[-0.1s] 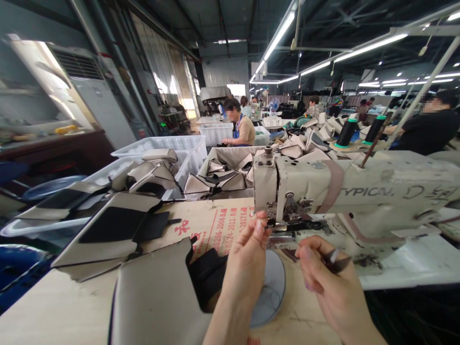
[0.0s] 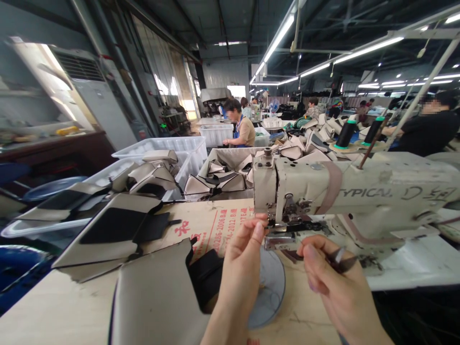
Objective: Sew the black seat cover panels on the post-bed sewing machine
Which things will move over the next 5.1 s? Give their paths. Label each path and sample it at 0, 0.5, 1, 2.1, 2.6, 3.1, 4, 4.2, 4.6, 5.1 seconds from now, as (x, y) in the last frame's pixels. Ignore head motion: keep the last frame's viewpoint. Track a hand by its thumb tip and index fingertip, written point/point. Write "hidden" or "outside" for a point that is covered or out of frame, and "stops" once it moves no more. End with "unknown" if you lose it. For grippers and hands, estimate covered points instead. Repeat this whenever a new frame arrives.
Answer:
small thread snips with pink handle: (339, 261) (326, 292) (325, 283) hidden (325, 267) (313, 244) (301, 250) (307, 261) (322, 288) (324, 255)
black sewing thread strand: (282, 238) (284, 262) (281, 259) hidden hidden (290, 253) (284, 233) (281, 240) (291, 278) (300, 269)
left hand: (263, 232)/(262, 226) (283, 260)/(287, 246) (270, 242)/(270, 243) outside/(352, 338) unknown
right hand: (309, 250)/(300, 256) (288, 277)/(279, 282) (294, 275)/(299, 291) unknown

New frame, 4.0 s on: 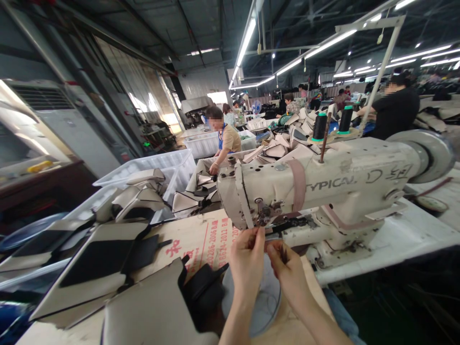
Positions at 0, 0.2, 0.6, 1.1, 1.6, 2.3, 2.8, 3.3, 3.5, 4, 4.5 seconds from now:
small thread snips with pink handle: (283, 254) (287, 265) (301, 290) (302, 256) (284, 248) (279, 254) (298, 283) (318, 313) (313, 308) (299, 293) (289, 258)
black sewing thread strand: (264, 240) (261, 248) (271, 286) (282, 274) (268, 238) (263, 241) (281, 277) (301, 317) (303, 310) (269, 282) (259, 241)
left hand: (263, 231)/(264, 238) (254, 240)/(255, 241) (268, 307)/(275, 294) (279, 314)/(284, 315) (262, 244)/(265, 237) (256, 235)/(259, 238) (284, 286)/(296, 270) (287, 318)/(293, 317) (290, 318)/(296, 318) (264, 290)/(268, 288) (250, 240)/(253, 238)
right hand: (271, 246)/(268, 257) (271, 259)/(271, 275) (278, 294)/(283, 305) (285, 245)/(283, 251) (271, 239)/(273, 250) (264, 248)/(264, 256) unknown

